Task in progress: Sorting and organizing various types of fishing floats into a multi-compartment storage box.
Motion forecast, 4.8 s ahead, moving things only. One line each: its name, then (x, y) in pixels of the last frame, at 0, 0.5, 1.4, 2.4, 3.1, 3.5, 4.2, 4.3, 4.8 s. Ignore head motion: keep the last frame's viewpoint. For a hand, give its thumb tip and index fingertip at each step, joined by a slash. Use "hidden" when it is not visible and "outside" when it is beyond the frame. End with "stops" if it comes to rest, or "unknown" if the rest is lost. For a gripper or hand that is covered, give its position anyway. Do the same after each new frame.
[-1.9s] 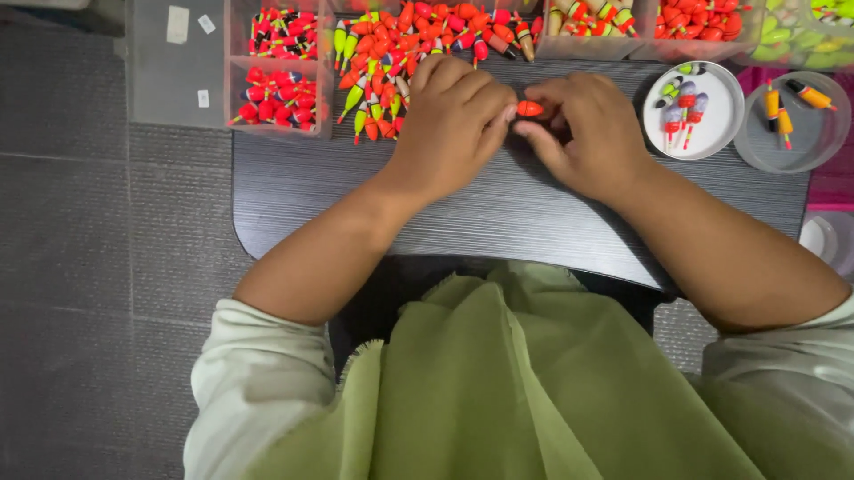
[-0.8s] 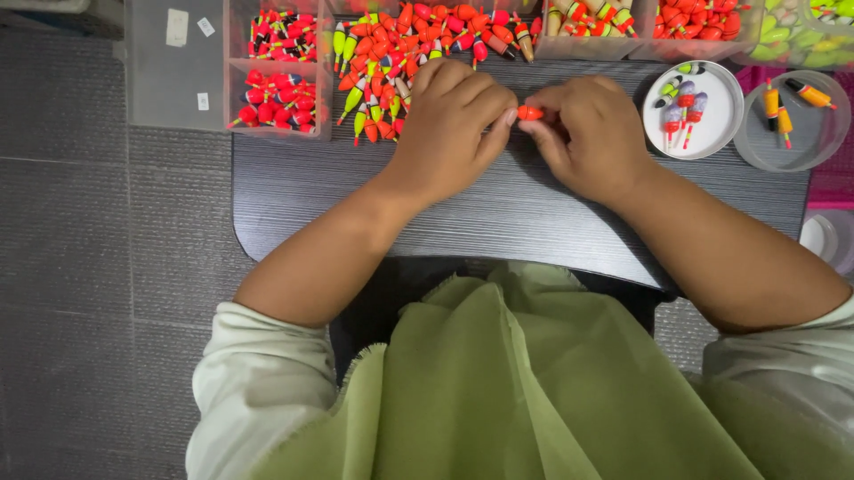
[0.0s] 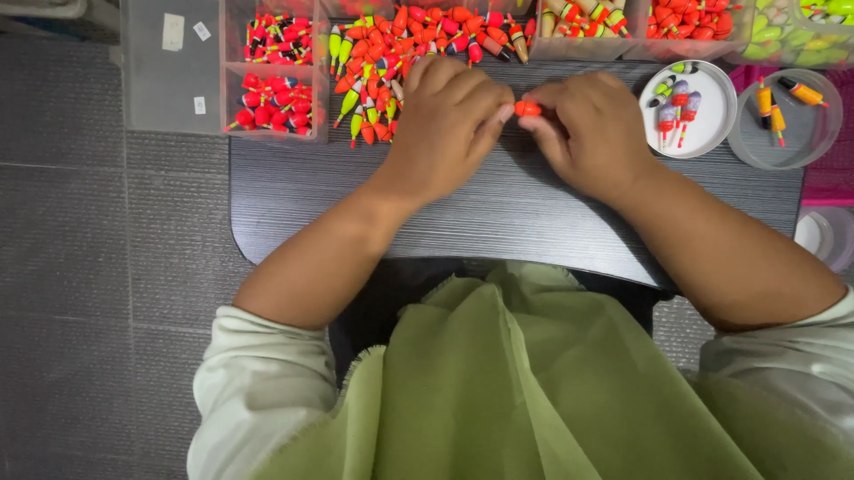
round red and blue float: hidden (479, 95) hidden (518, 114) (521, 112) (521, 114) (518, 116) (515, 119) hidden
left hand: (511, 106)/(506, 104) (458, 88)/(480, 78) (514, 127)/(491, 117) (528, 122)/(517, 108) (524, 115)/(516, 113) (526, 121)/(521, 108) (521, 123)/(514, 114) (521, 135)/(512, 113) (332, 122)/(321, 108)
right hand: (522, 116)/(532, 99) (675, 7)/(700, 30) (519, 122)/(526, 120) (533, 117)/(535, 118) (536, 116)/(534, 115) (539, 116)/(536, 116) (535, 117)/(531, 123) (531, 119)/(528, 116) (450, 128)/(436, 105)

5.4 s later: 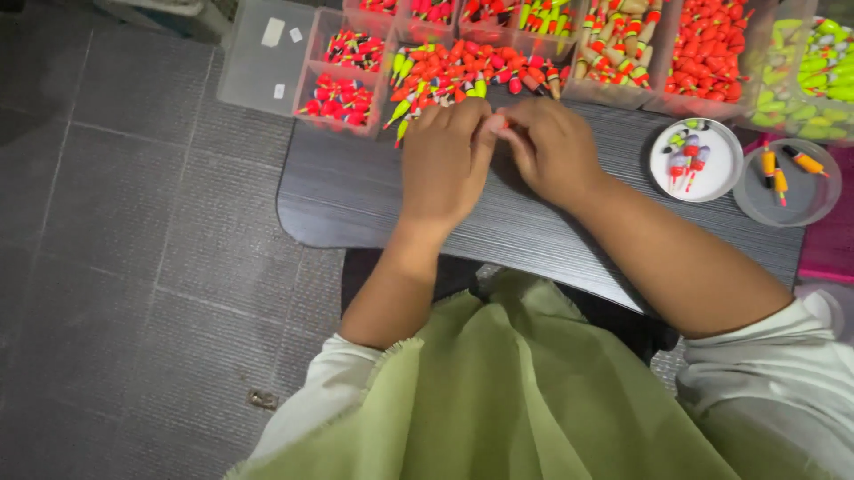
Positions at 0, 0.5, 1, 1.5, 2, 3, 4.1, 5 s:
orange oval float: (489, 137) (506, 140) (513, 135) (500, 131) (501, 133) (507, 127) hidden hidden
left hand: (498, 119)/(489, 117) (507, 120)/(493, 143) (505, 122)/(496, 126) (515, 119)/(506, 123) (517, 123)/(505, 131) (519, 120)/(513, 116) (484, 120)/(488, 106) (487, 118)/(487, 100)
right hand: (501, 132)/(503, 115) (510, 146)/(508, 135) (518, 144)/(513, 146) (520, 141)/(510, 143) (521, 141)/(507, 139) (523, 134)/(508, 133) (650, 58)/(675, 73) (536, 108)/(554, 106)

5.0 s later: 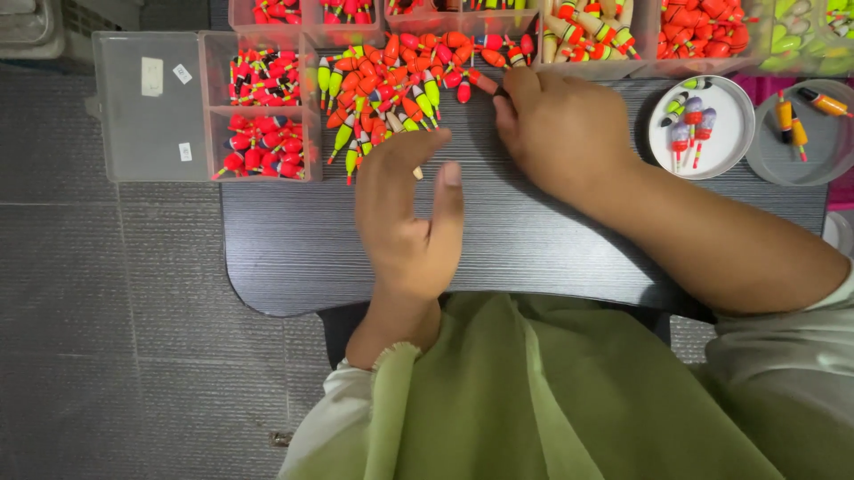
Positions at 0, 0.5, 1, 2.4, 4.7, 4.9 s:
salmon and black cylindrical float: (484, 83) (452, 160) (471, 156) (461, 123) hidden hidden
left hand: (448, 163)/(444, 138) (414, 165)/(428, 159) (437, 170)/(447, 169) (439, 120)/(434, 142) (358, 63)/(357, 29) (365, 67)/(361, 34)
right hand: (502, 102)/(524, 97) (475, 172)/(488, 146) (482, 173)/(484, 141) (481, 124)/(487, 104) outside/(496, 1) (495, 38)/(520, 49)

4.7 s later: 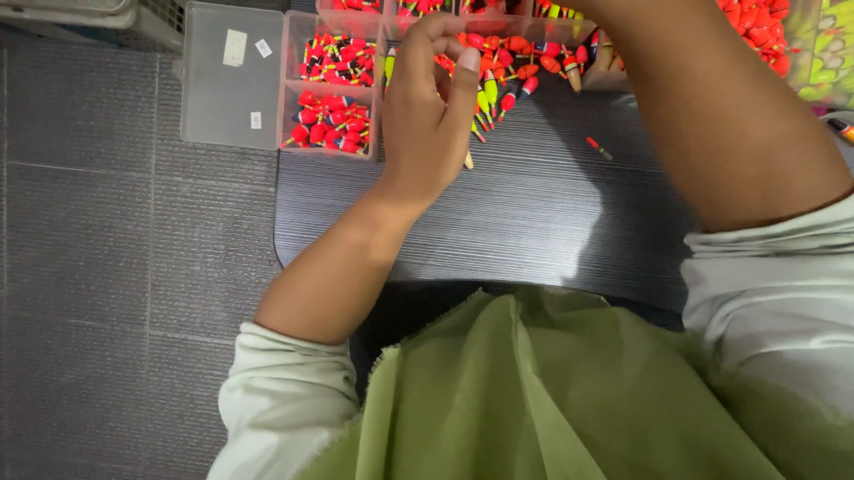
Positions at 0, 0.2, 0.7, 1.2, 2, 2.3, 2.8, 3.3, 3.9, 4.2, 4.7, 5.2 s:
round red and blue float: (528, 87) (528, 87) (528, 87) (528, 87) (511, 101) (501, 88) (463, 54) (465, 53) hidden hidden hidden (519, 103)
left hand: (467, 56)/(465, 28) (469, 60)/(467, 32) (471, 58)/(469, 32) (470, 57)/(474, 34) (508, 91)/(517, 82) (516, 92)/(516, 98) (489, 56)/(493, 54) (488, 56)/(499, 47) (492, 58)/(505, 52) (496, 60)/(518, 65) (503, 67)/(525, 71) (525, 87)/(537, 107)
right hand: (536, 8)/(564, 21) (554, 55)/(575, 67) unknown

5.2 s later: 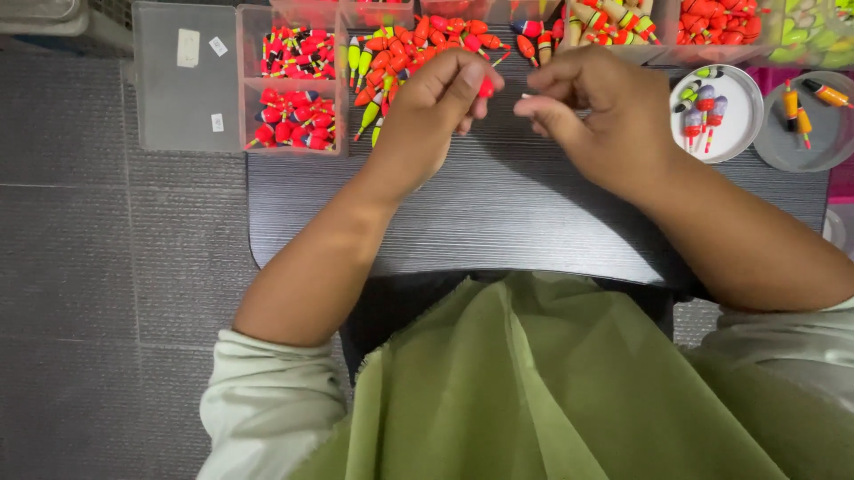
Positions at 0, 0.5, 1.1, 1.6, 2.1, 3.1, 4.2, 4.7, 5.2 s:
round red and blue float: (484, 87) (493, 113) (496, 118) (492, 99) (499, 96) (509, 85) (493, 92) hidden hidden
orange oval float: hidden hidden hidden hidden hidden hidden hidden (491, 92) (590, 43)
left hand: (480, 69)/(496, 90) (491, 75)/(498, 123) (496, 83)/(486, 131) (509, 97)/(500, 94) (508, 98)/(504, 88) (501, 95)/(504, 77) (501, 103)/(498, 91) (278, 119)/(314, 94) (477, 111)/(457, 66)
right hand: (519, 105)/(540, 81) (531, 104)/(527, 98) (521, 113)/(532, 113) (519, 98)/(517, 96) (525, 92)/(523, 119) (526, 88)/(523, 112) (514, 100)/(508, 103) (488, 105)/(495, 75) (582, 52)/(583, 29)

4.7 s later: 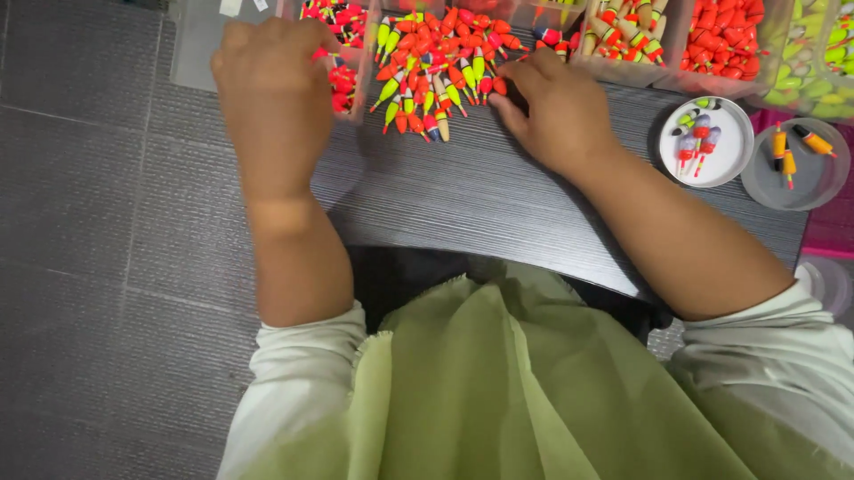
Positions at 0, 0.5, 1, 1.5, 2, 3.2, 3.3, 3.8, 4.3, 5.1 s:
orange oval float: (499, 87) (589, 47) (577, 114) (575, 126) (576, 128) (573, 131) (573, 130) (597, 111) hidden hidden
round red and blue float: (484, 87) (484, 87) (484, 87) (484, 87) (484, 87) (484, 87) (484, 87) (510, 92) (536, 98) (564, 128)
left hand: (300, 68)/(336, 52) (480, 90)/(468, 45) (560, 122)/(553, 125) (560, 123)/(551, 132) (560, 126)/(552, 137) (558, 127)/(545, 139) (557, 128)/(548, 137) (558, 117)/(559, 96) (531, 106)/(541, 88) (570, 138)/(558, 125)
right hand: (495, 99)/(505, 72) (582, 55)/(586, 35) (577, 120)/(581, 105) (570, 134)/(582, 121) (571, 134)/(581, 125) (566, 140)/(576, 127) (571, 138)/(577, 128) (597, 124)/(601, 111) (619, 106)/(611, 64) (577, 133)/(578, 132)

